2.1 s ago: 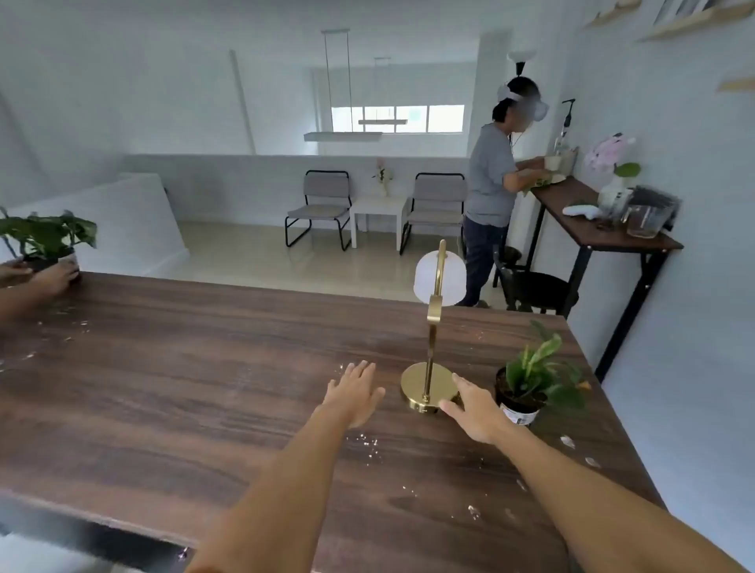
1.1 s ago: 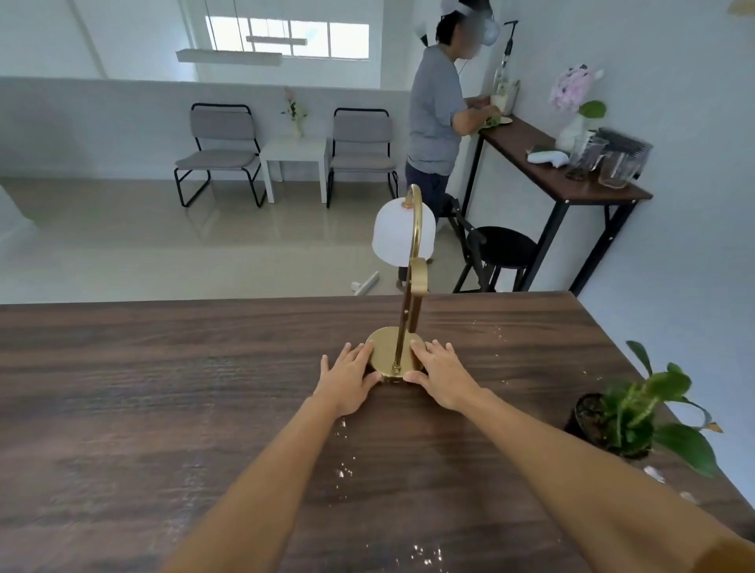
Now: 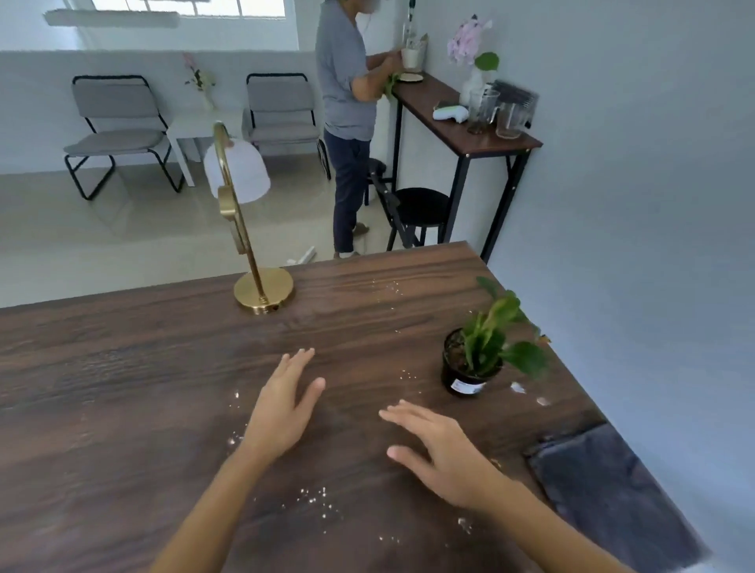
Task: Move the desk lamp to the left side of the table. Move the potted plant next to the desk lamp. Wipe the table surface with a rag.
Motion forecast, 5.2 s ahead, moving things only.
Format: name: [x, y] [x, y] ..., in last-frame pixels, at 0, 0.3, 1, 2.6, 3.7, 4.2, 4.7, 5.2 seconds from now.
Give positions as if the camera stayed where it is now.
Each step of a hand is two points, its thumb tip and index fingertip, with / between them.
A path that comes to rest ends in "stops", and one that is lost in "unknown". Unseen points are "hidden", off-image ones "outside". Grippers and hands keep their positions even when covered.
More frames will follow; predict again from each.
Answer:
small green plant in black pot: [479, 351] [479, 351] [377, 263] [329, 250] stops
dark gray rag: [613, 499] [613, 499] hidden [559, 452] [423, 562] [477, 417] [441, 396] [444, 547]
left hand: [320, 380]/[312, 347] [445, 385]/[431, 351] [364, 281]/[352, 265] outside outside/[167, 566] outside/[171, 566] outside outside
right hand: [388, 448]/[379, 411] [494, 417]/[501, 390] [384, 288]/[388, 271] [518, 435]/[538, 402] outside/[385, 522] [436, 418]/[455, 380] [386, 389]/[412, 355] outside/[380, 526]

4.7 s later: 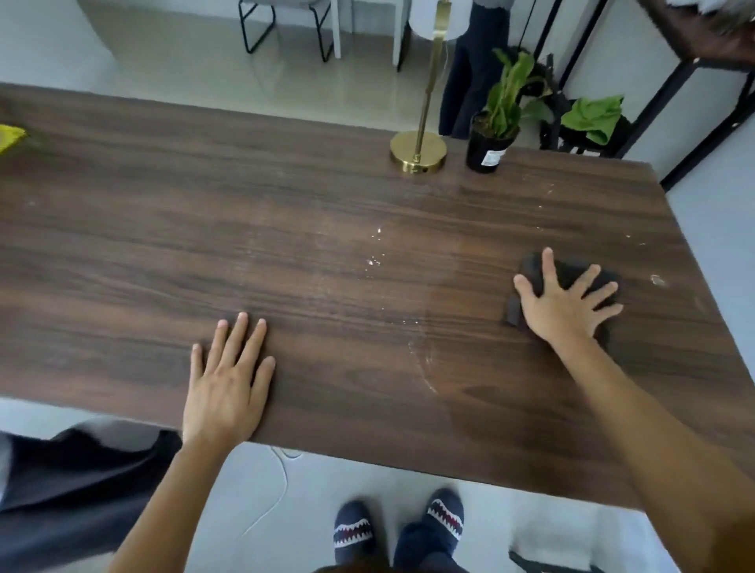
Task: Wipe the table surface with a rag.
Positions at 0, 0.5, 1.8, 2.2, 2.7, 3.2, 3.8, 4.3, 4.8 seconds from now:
dark gray rag: [563, 301] [523, 412] [487, 416] [400, 304] [441, 211] [473, 225] [387, 232] [361, 401] [341, 342]
left hand: [266, 359]/[258, 321] [259, 357]/[252, 321] [287, 331]/[278, 297] [305, 286]/[293, 257] [302, 266]/[297, 243] [294, 268]/[288, 245] [281, 268]/[277, 246] [278, 267]/[284, 250] [265, 279]/[266, 260]
right hand: [519, 268]/[552, 251] [483, 411]/[481, 366] [454, 406]/[452, 367] [369, 298]/[371, 267] [415, 192]/[433, 177] [445, 206]/[463, 189] [360, 226]/[355, 203] [328, 425]/[309, 384] [305, 343]/[302, 307]

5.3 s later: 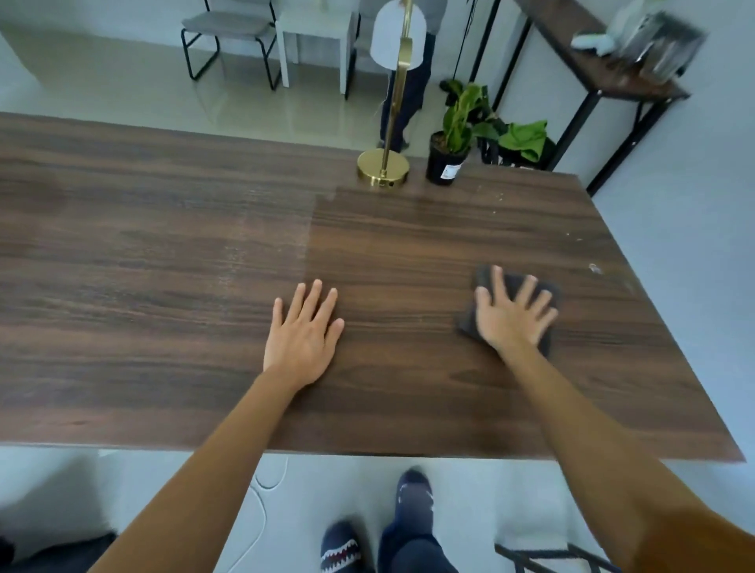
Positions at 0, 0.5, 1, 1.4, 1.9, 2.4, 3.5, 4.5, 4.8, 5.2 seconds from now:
dark gray rag: [511, 310] [617, 386] [548, 279] [571, 206] [588, 239] [501, 196] [476, 187] [430, 212] [463, 221] [482, 227]
left hand: [338, 318]/[331, 287] [456, 259]/[435, 238] [459, 250]/[427, 226] [461, 233]/[426, 211] [464, 233]/[427, 211] [463, 232]/[427, 211] [460, 231]/[428, 209] [392, 232]/[372, 213] stops
right hand: [480, 289]/[498, 272] [586, 371]/[595, 340] [525, 277]/[521, 251] [548, 191]/[561, 180] [562, 233]/[569, 212] [480, 190]/[478, 174] [457, 176]/[460, 160] [409, 202]/[418, 183] [443, 213]/[450, 193] [466, 223]/[460, 203]

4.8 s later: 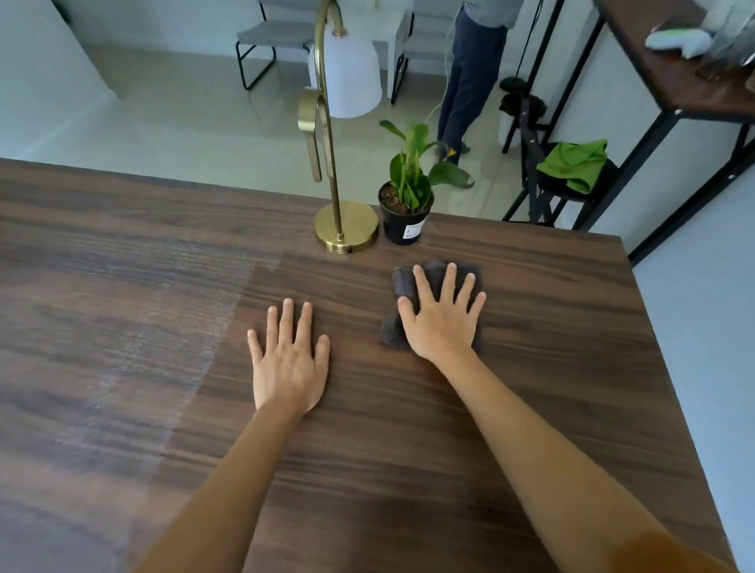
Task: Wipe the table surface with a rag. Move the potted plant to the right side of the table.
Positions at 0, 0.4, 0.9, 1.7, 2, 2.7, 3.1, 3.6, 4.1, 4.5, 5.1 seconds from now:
small green plant in black pot: [408, 196] [408, 196] [408, 196] [408, 196] [408, 196] [408, 196] [408, 196] [408, 196] [408, 196] [410, 196] [613, 216]
dark gray rag: [434, 307] [455, 321] [460, 235] [500, 481] [448, 306] [418, 380] outside outside hidden hidden hidden
left hand: [322, 334]/[303, 302] [321, 334]/[302, 302] [321, 336]/[303, 300] [321, 338]/[305, 306] [214, 392]/[213, 359] [205, 389]/[207, 356] [290, 441]/[283, 393] [361, 513]/[339, 441] [379, 248]/[374, 235] [400, 206]/[394, 184] [596, 238]/[592, 204]
right hand: [406, 297]/[423, 267] [432, 315]/[432, 284] [438, 222]/[440, 207] [470, 495]/[469, 434] [412, 296]/[444, 272] [372, 365]/[413, 332] outside/[394, 536] outside [452, 288]/[457, 277] [432, 220]/[432, 208] [626, 249]/[628, 215]

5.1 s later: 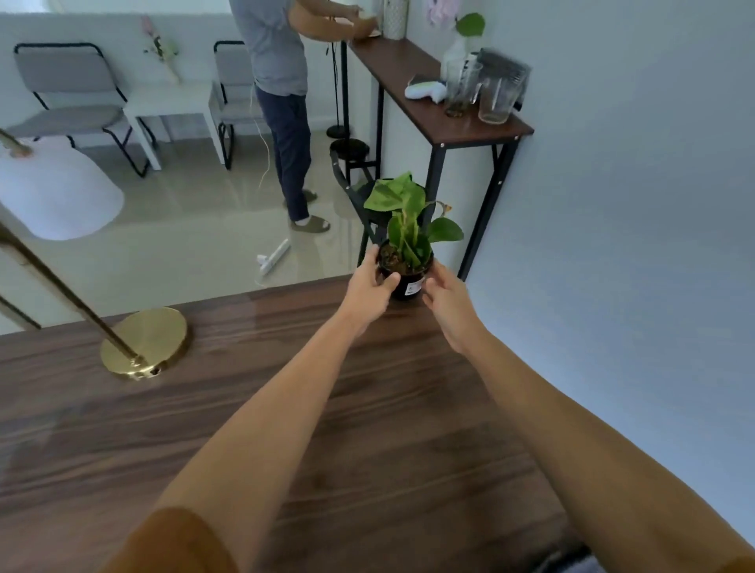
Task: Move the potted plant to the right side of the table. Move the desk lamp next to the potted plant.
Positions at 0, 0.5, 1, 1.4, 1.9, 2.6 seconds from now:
brass desk lamp with white shade: [47, 278] [47, 278] [63, 259] [72, 261] [128, 256] [319, 225]
left hand: [396, 279]/[385, 248] [288, 323]/[278, 301] [164, 376]/[118, 358] [179, 361]/[132, 331] [211, 358]/[181, 328] [348, 333]/[332, 286]
right hand: [424, 279]/[416, 250] [386, 320]/[382, 318] [175, 324]/[159, 305] [232, 355]/[204, 326] [229, 337]/[236, 311] [357, 324]/[367, 299]

